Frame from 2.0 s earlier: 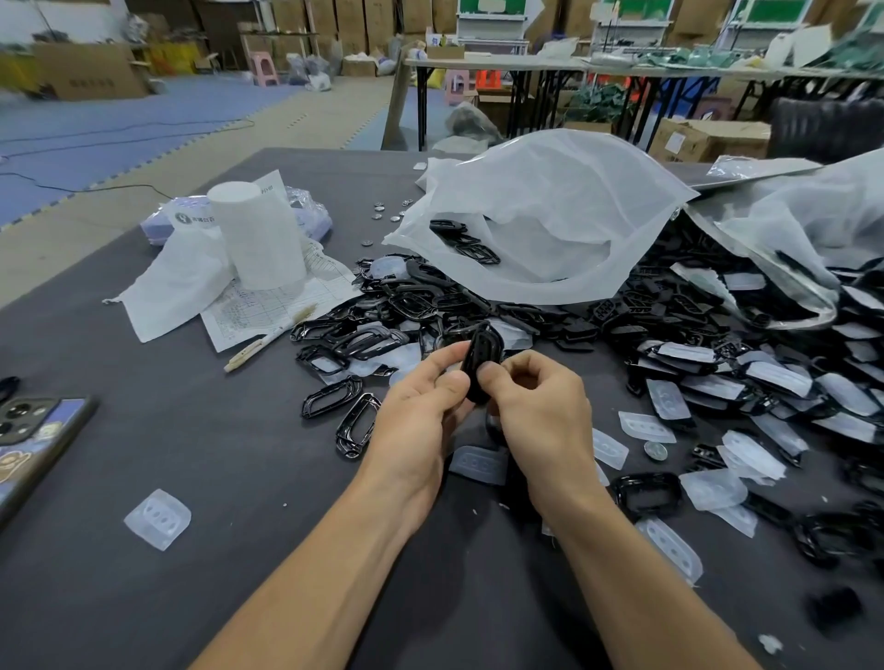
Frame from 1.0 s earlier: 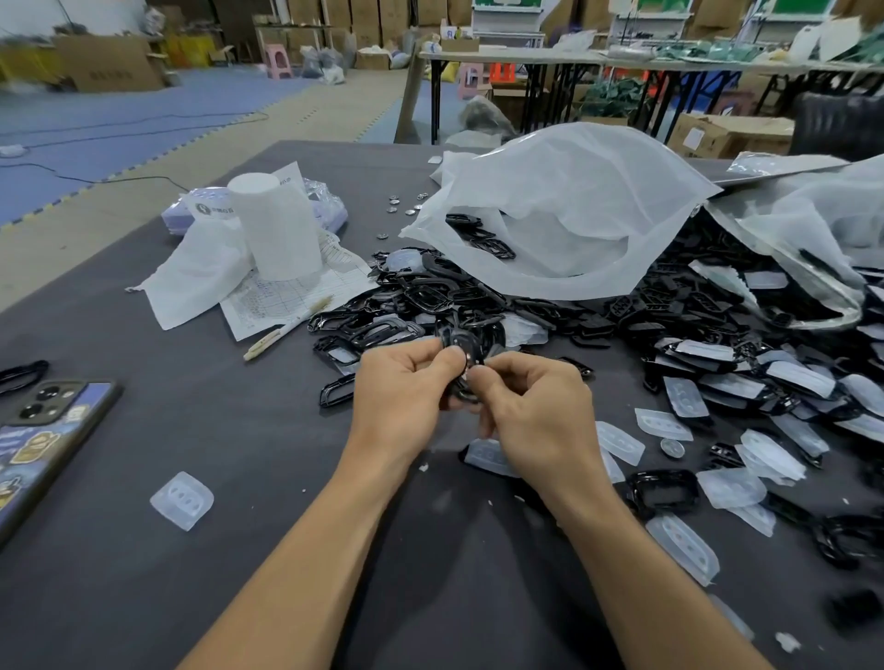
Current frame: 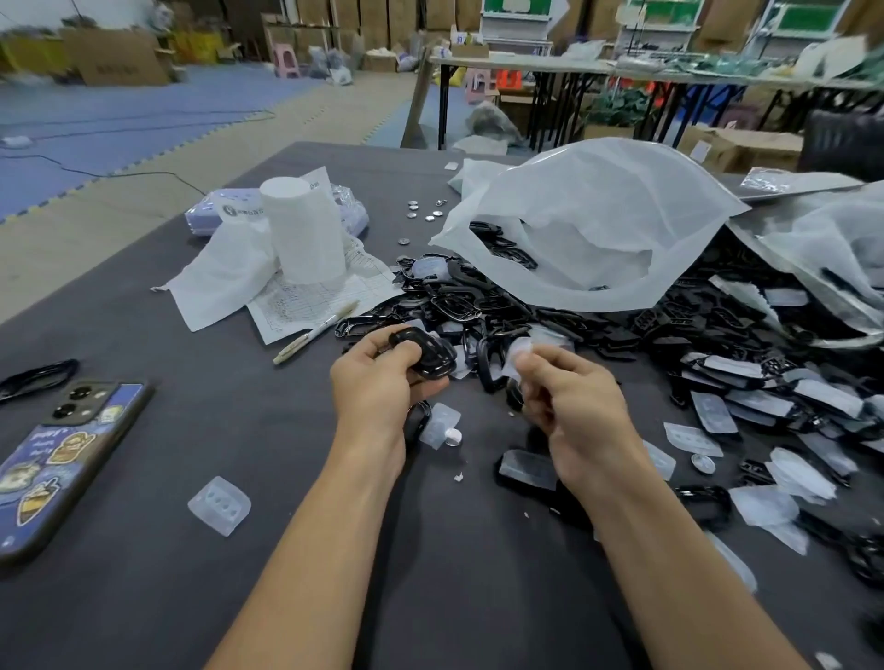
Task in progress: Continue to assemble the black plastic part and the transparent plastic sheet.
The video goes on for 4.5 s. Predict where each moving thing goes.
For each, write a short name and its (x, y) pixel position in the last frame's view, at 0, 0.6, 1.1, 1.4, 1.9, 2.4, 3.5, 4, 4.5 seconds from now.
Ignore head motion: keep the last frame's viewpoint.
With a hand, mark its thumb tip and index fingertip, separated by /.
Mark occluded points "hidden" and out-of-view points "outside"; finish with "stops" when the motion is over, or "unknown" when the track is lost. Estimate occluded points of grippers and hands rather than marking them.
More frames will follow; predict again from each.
black plastic key fob shell: (424, 352) (482, 385) (486, 385) (486, 385) (508, 395) (522, 397) (507, 393) (505, 390) (511, 400)
translucent plastic sheet: (518, 358) (551, 345) (528, 347) (530, 371) (514, 398) (520, 396) (504, 392) (502, 388) (508, 401)
left hand: (414, 350)/(419, 337) (472, 377)/(483, 355) (476, 378)/(487, 357) (477, 378)/(488, 357) (516, 372)/(519, 359) (510, 395)/(531, 368) (491, 379)/(502, 368) (486, 373)/(495, 364) (502, 368)/(520, 364)
right hand: (511, 357)/(512, 362) (549, 353)/(558, 356) (526, 349)/(540, 359) (534, 355)/(537, 346) (504, 376)/(508, 372) (512, 373)/(521, 365) (505, 390)/(508, 381) (504, 386)/(505, 374) (507, 397)/(499, 381)

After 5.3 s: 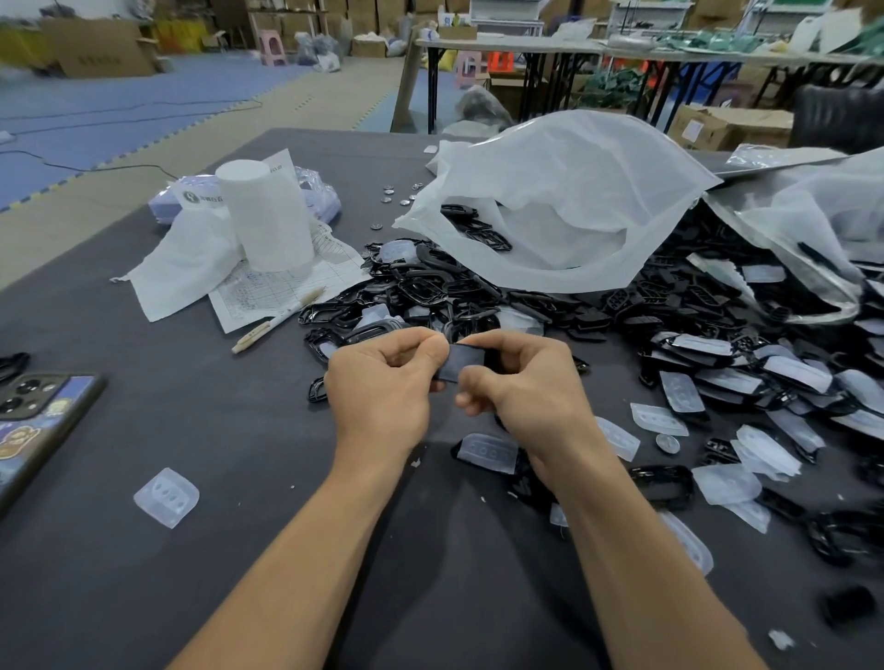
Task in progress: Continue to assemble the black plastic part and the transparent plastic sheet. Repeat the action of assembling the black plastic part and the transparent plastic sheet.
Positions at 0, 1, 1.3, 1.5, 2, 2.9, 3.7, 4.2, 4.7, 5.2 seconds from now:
black plastic key fob shell: hidden hidden hidden hidden (442, 376) (489, 374) (496, 368) (473, 353) (475, 353) (459, 365)
left hand: (438, 337)/(448, 336) (449, 372)/(449, 330) (447, 406)/(479, 339) (462, 393)/(466, 325) (449, 362)/(451, 355) (464, 366)/(491, 352) (485, 383)/(490, 337) (474, 370)/(462, 328) (448, 337)/(456, 324) (455, 376)/(465, 359)
right hand: (466, 379)/(458, 351) (665, 341)/(659, 305) (570, 372)/(551, 358) (556, 357)/(546, 340) (494, 372)/(489, 343) (500, 359)/(489, 354) (498, 371)/(502, 357) (490, 369)/(489, 360) (486, 368)/(485, 357) (475, 394)/(457, 368)

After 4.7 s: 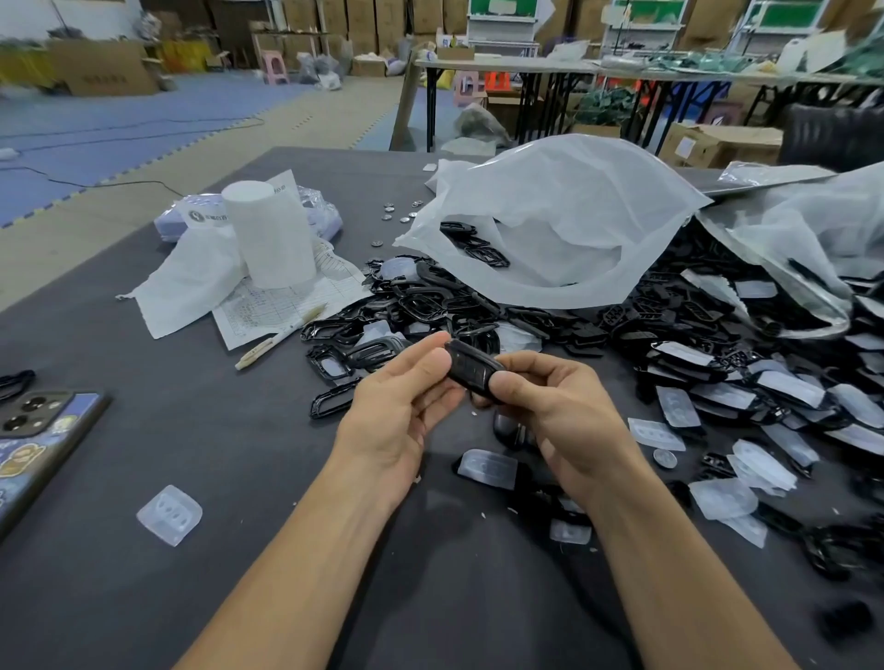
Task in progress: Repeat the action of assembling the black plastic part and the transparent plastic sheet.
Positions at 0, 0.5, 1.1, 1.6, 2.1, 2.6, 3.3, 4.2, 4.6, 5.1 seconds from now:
black plastic key fob shell: (474, 369) (458, 380) (391, 360) (393, 363) (406, 369) (442, 385) (466, 404) (463, 389) (459, 396) (459, 388)
translucent plastic sheet: hidden hidden (456, 381) (459, 382) (472, 382) (463, 404) (467, 407) (460, 382) (456, 393) (458, 385)
left hand: (447, 354)/(455, 341) (454, 391)/(464, 375) (380, 363)/(387, 331) (385, 365)/(388, 330) (399, 369)/(405, 336) (441, 387)/(459, 370) (466, 402)/(491, 379) (456, 390)/(472, 364) (452, 387)/(466, 388) (454, 388)/(462, 359)
right hand: (484, 384)/(483, 373) (474, 409)/(456, 384) (443, 377)/(452, 367) (442, 382)/(442, 383) (491, 355)/(483, 369) (469, 397)/(469, 382) (459, 382)/(463, 381) (463, 385)/(467, 382) (462, 394)/(463, 390) (459, 407)/(470, 387)

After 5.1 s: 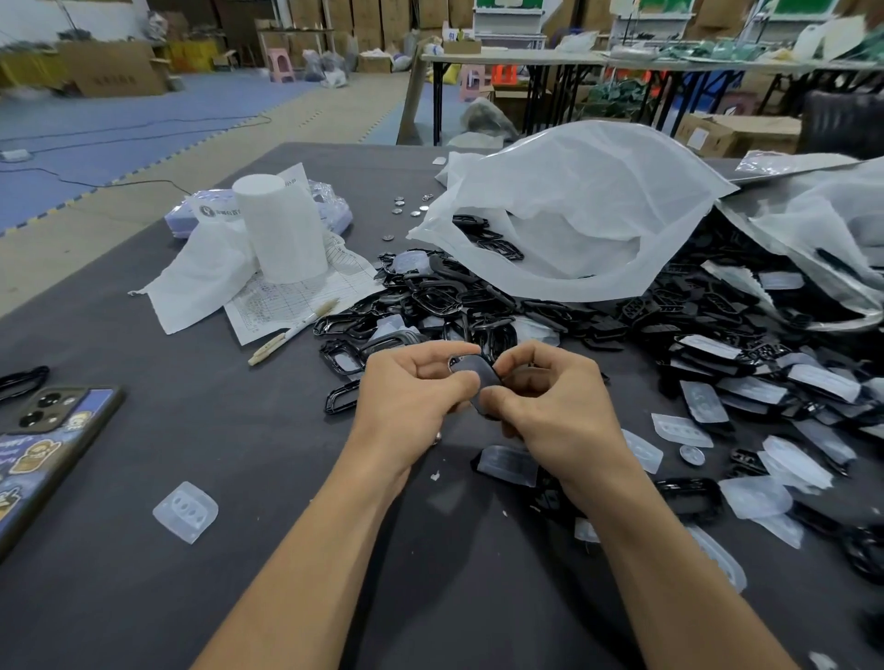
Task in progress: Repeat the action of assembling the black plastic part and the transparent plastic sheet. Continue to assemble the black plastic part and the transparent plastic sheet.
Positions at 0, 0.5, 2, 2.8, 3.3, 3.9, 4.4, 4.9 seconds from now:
black plastic key fob shell: hidden hidden hidden hidden hidden (468, 372) (497, 346) (484, 353)
left hand: (473, 383)/(481, 353) (478, 369)/(475, 347) (465, 350)/(471, 345) (468, 382)/(471, 349) (467, 390)/(448, 333) (462, 389)/(459, 387) (470, 353)/(488, 360) (469, 359)/(495, 362)
right hand: (478, 402)/(489, 381) (491, 388)/(486, 368) (494, 396)/(483, 360) (725, 360)/(722, 320) (617, 358)/(593, 342) (579, 351)/(568, 339) (505, 356)/(490, 368) (517, 338)/(503, 356)

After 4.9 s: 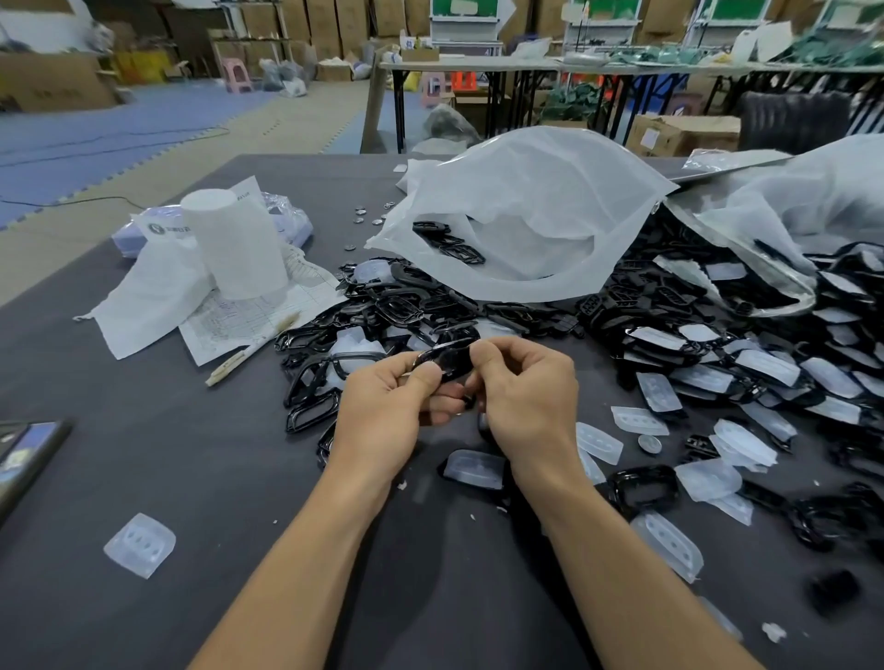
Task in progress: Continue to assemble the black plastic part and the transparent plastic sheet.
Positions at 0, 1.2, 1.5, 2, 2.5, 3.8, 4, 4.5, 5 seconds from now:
black plastic key fob shell: (445, 359) (427, 346) (451, 364) (444, 380) (439, 363) (439, 395) (445, 391) (454, 405) (425, 373)
small black button insert: hidden (485, 343) (461, 360) (468, 353) (445, 362) (441, 395) (447, 392) (437, 383) (427, 373)
left hand: (431, 366)/(455, 367) (416, 368)/(424, 364) (466, 396)/(466, 387) (449, 398)/(459, 371) (464, 388)/(437, 350) (431, 384)/(441, 358) (438, 376)/(440, 354) (450, 405)/(456, 384) (402, 362)/(417, 346)
right hand: (476, 342)/(463, 362) (493, 348)/(494, 353) (465, 358)/(456, 355) (476, 351)/(473, 347) (465, 343)/(460, 351) (444, 393)/(437, 379) (448, 388)/(446, 371) (448, 385)/(445, 371) (452, 373)/(439, 364)

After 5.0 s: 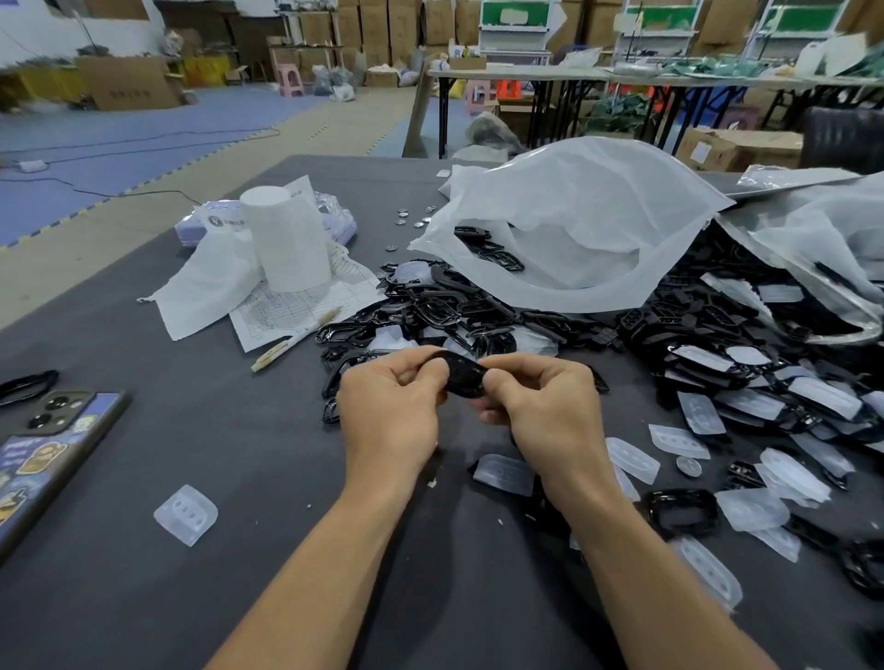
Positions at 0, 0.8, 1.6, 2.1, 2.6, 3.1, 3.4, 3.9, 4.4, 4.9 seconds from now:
black plastic key fob shell: (460, 374) (363, 335) (459, 387) (461, 401) (478, 392) (485, 395) (477, 391) stops
small black button insert: (461, 374) (367, 335) (461, 387) hidden hidden hidden hidden hidden hidden hidden
translucent plastic sheet: hidden (455, 353) (486, 379) (463, 393) (473, 388) stops
left hand: (437, 362)/(454, 347) (346, 342)/(342, 334) (442, 375)/(457, 363) (471, 383)/(478, 370) (450, 385)/(487, 370) (474, 391)/(500, 374) (463, 385)/(477, 371) (450, 402)/(476, 368) (459, 388)/(470, 382) (464, 388)/(476, 383)
right hand: (486, 377)/(474, 367) (477, 355)/(487, 384) (486, 376)/(484, 357) (460, 386)/(462, 382) (464, 376)/(471, 366) (479, 389)/(484, 380) (478, 381)/(484, 376) (494, 377)/(490, 376) (487, 378)/(481, 363) (492, 373)/(487, 369)

